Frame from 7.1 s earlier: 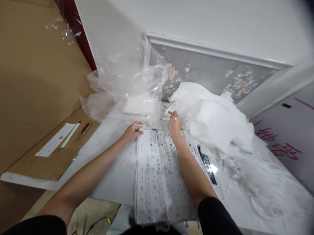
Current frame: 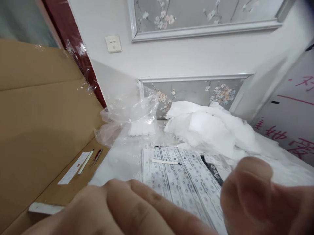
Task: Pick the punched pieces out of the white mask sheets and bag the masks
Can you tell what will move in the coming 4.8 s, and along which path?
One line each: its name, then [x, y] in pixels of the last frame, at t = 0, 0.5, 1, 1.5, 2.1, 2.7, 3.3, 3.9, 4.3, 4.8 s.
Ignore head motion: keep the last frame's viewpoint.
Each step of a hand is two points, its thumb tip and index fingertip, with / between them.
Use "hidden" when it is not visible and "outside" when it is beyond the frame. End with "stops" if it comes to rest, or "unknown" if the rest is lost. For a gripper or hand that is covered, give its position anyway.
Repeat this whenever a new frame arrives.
white pen-shaped picking tool: [166, 162] [166, 162] [167, 165] [164, 141] [162, 145] [160, 138] [156, 142] [158, 145] [155, 150] [158, 142]

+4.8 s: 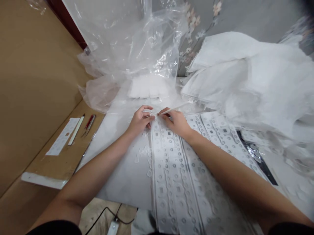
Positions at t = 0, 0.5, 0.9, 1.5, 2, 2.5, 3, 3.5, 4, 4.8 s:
white pen-shaped picking tool: [173, 109] [177, 106] [176, 106] [168, 114] [165, 114] [163, 109] [170, 107] [188, 110] [180, 110] [178, 115]
left hand: [157, 116]/[152, 109] [157, 117]/[153, 110] [158, 117]/[154, 110] [158, 116]/[152, 109] [157, 116]/[151, 109] [158, 118]/[153, 112] [159, 119]/[154, 115] [159, 118]/[159, 113] [158, 119]/[156, 112] [159, 118]/[156, 111]
right hand: [163, 114]/[158, 116] [162, 115]/[159, 116] [162, 115]/[159, 116] [161, 116]/[156, 118] [161, 116]/[155, 116] [161, 115]/[159, 117] [165, 110]/[163, 111] [165, 108]/[164, 111] [162, 113]/[159, 113] [161, 117]/[158, 118]

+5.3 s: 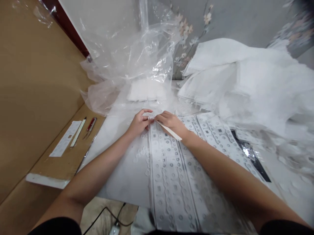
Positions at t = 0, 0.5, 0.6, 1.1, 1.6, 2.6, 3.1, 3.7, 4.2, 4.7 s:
white pen-shaped picking tool: [169, 129] [169, 129] [168, 128] [183, 110] [182, 110] [181, 110] [187, 106] [185, 112] [184, 112] [179, 129]
left hand: [156, 119]/[152, 113] [156, 120]/[153, 114] [157, 120]/[154, 114] [156, 121]/[153, 113] [159, 126]/[156, 113] [157, 123]/[155, 113] [154, 123]/[154, 113] [151, 122]/[157, 119] [154, 120]/[155, 116] [155, 118]/[156, 115]
right hand: [158, 121]/[155, 123] [159, 120]/[156, 122] [160, 119]/[157, 121] [163, 114]/[163, 114] [162, 118]/[162, 117] [163, 118]/[162, 116] [167, 114]/[167, 114] [167, 118]/[167, 118] [167, 119]/[166, 119] [171, 122]/[166, 123]

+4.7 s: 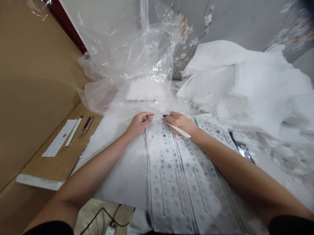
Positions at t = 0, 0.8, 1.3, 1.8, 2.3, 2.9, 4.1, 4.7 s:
white pen-shaped picking tool: [178, 129] [195, 109] [198, 109] [192, 111] [185, 117] [194, 109] [203, 111] [199, 116]
right hand: [169, 123]/[164, 123] [173, 111]/[173, 112] [180, 118]/[179, 117] [179, 118]/[178, 117] [179, 118]/[177, 120] [182, 111]/[178, 112] [193, 116]/[190, 117] [192, 116]/[186, 117]

